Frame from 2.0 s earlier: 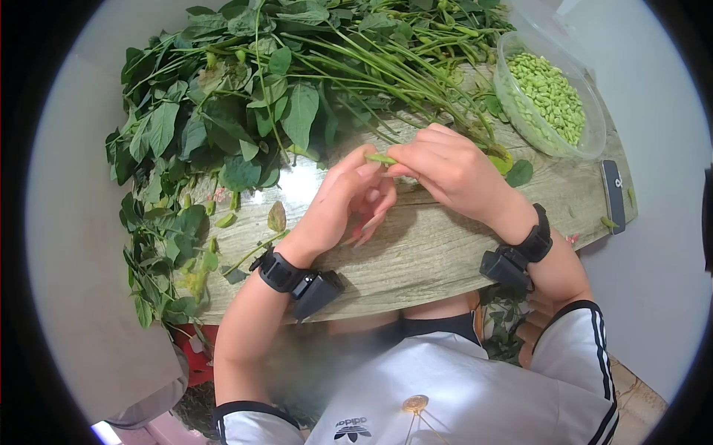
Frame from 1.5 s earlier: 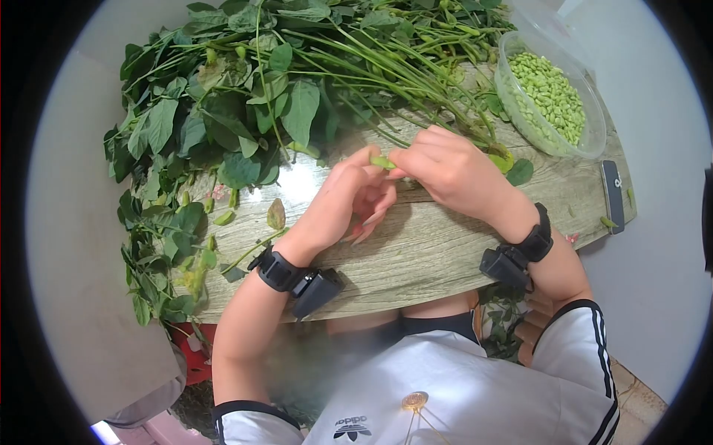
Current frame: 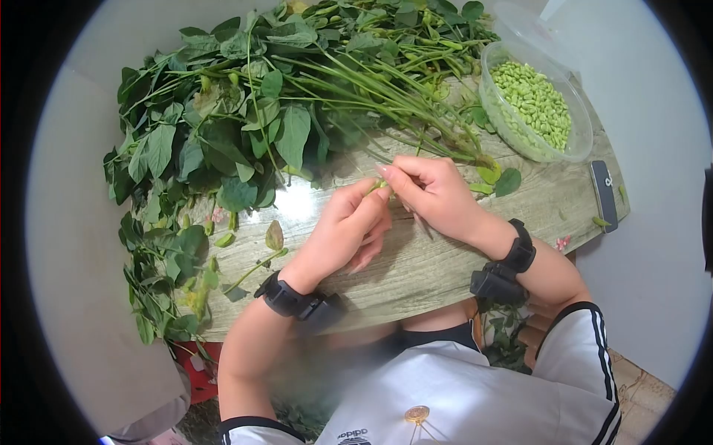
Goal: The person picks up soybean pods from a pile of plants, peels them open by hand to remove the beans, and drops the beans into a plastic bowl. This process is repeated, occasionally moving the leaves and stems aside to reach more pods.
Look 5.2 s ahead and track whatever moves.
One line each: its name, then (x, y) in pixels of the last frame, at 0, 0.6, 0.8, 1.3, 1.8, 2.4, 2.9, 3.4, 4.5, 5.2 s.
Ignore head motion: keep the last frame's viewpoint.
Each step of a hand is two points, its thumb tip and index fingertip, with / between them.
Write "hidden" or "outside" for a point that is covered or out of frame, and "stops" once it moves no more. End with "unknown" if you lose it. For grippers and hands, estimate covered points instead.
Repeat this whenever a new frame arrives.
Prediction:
left hand: (385, 189)/(383, 214) (372, 184)/(372, 212) (363, 186)/(379, 206) (364, 187)/(378, 206) (295, 143)/(401, 158) (319, 149)/(415, 169) (315, 145)/(399, 151) (301, 140)/(377, 139) (379, 124)/(357, 72) (349, 138)/(374, 153)
right hand: (383, 172)/(394, 196) (379, 179)/(388, 184) (386, 163)/(398, 177) (652, 232)/(607, 266) (376, 208)/(352, 184) (386, 213)/(372, 188) (543, 73)/(546, 64) (432, 42)/(442, 36) (397, 58)/(393, 58) (377, 149)/(365, 135)

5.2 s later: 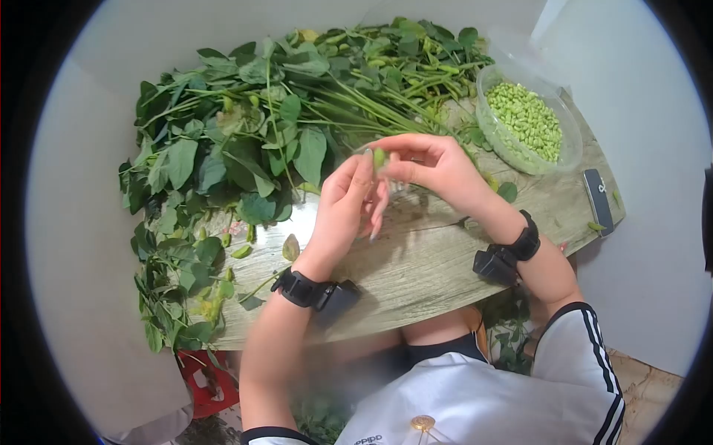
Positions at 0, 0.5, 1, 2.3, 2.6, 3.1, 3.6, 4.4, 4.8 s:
green soybean pod: (380, 159) (391, 165) (390, 192) (378, 191) (379, 192) (374, 191) (379, 190) (382, 192) (378, 196)
left hand: (363, 156)/(384, 170) (365, 170)/(379, 205) (371, 184)/(385, 209) (376, 194)/(396, 206) (363, 188)/(391, 203) (363, 191)/(387, 202) (368, 189)/(387, 209) stops
right hand: (388, 165)/(377, 154) (402, 174)/(383, 134) (387, 202)/(400, 187) (386, 200)/(392, 192) (396, 197)/(398, 196) (391, 199)/(391, 194) (387, 201)/(399, 193) (391, 202)/(400, 197) (389, 200)/(394, 197)

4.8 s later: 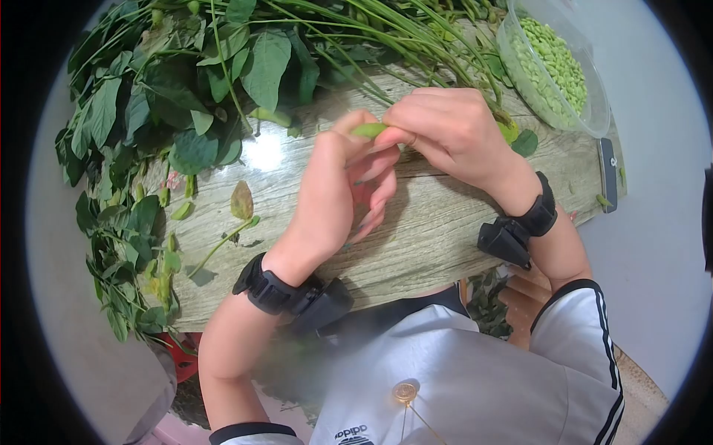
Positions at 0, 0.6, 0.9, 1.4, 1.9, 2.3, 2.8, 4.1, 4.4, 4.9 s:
green soybean pod: (370, 130) (367, 125) (372, 123) (401, 128) hidden hidden hidden hidden hidden hidden
left hand: (357, 126)/(386, 147) (365, 132)/(386, 131) (375, 132)/(390, 129) (399, 138)/(394, 169) (386, 136)/(373, 185) (438, 209)/(418, 244) (428, 165)/(416, 250) outside outside outside
right hand: (386, 137)/(393, 131) (374, 116)/(377, 135) (382, 111)/(381, 140) (414, 119)/(442, 138) (696, 277)/(675, 325) (425, 237)/(449, 205) (600, 80)/(607, 67) outside outside outside

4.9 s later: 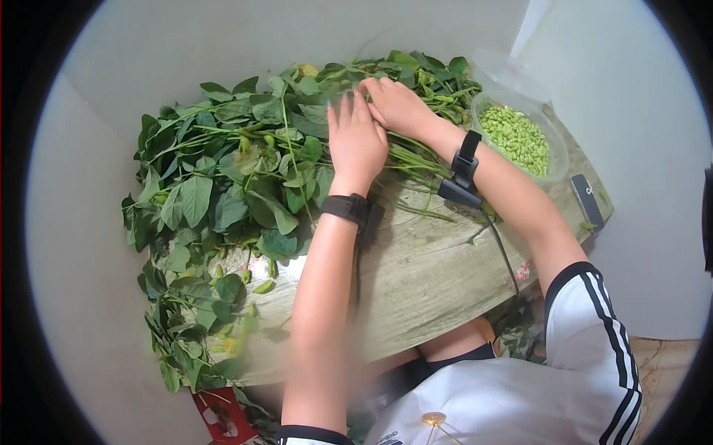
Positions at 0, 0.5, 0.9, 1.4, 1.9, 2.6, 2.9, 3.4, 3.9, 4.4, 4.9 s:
green soybean pod: hidden hidden (473, 123) (400, 231) (392, 211) (398, 231) (397, 233) (395, 234) (386, 228) (396, 235) (400, 226)
left hand: (374, 119)/(356, 87) (375, 123)/(353, 87) (392, 113)/(385, 93) (393, 218)/(404, 231) (377, 214)/(393, 229) (383, 236)/(388, 257) (385, 236)/(390, 258) (382, 235)/(400, 249) (382, 235)/(398, 244) (386, 237)/(399, 231) (401, 228)/(408, 249)
right hand: (368, 102)/(362, 87) (375, 112)/(370, 87) (492, 113)/(492, 73) (385, 199)/(372, 174) (403, 212)/(388, 199) (400, 247)/(398, 233) (401, 248)/(404, 234) (400, 248)/(401, 233) (396, 221)/(404, 250) (396, 216)/(404, 253) (398, 211)/(392, 239)

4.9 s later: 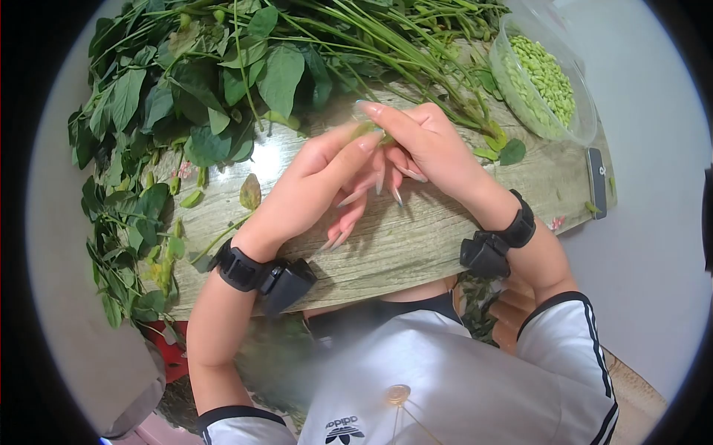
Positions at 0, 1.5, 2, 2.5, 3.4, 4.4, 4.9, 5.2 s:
green soybean pod: hidden hidden hidden hidden hidden (643, 45) (411, 80) (373, 111)
left hand: (371, 136)/(377, 169) outside (356, 81)/(370, 68) (280, 65)/(295, 43) (434, 14)/outside (434, 19)/(418, 7) (407, 103)/(402, 110) (365, 108)/(373, 140)
right hand: (373, 110)/(358, 150) (622, 158)/(628, 197) (541, 326)/(566, 312) (533, 44)/(519, 15) outside (641, 46)/(640, 23) (431, 70)/(399, 46) (392, 113)/(384, 74)

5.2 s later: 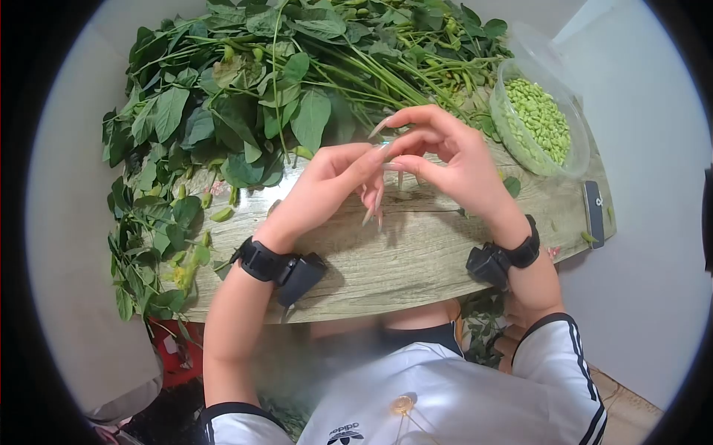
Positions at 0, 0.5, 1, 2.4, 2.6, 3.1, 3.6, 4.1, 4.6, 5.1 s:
green soybean pod: (385, 154) (414, 127) (392, 156) (372, 161) (374, 160) (385, 159) (388, 158) (383, 163) hidden hidden
left hand: (379, 151)/(384, 177) (380, 152)/(391, 159) (369, 153)/(371, 178) (364, 168)/(377, 181) (367, 168)/(373, 175) (378, 163)/(377, 182) (375, 153)/(388, 178) (376, 164)/(384, 182) (379, 159)/(400, 161) (400, 199)/(434, 161)
right hand: (400, 156)/(395, 124) (407, 154)/(399, 125) (393, 169)/(396, 150) (386, 169)/(388, 189) (391, 153)/(389, 196) (389, 155)/(387, 163) (397, 156)/(394, 154) (393, 167)/(392, 160) (544, 152)/(506, 140) (428, 176)/(389, 198)

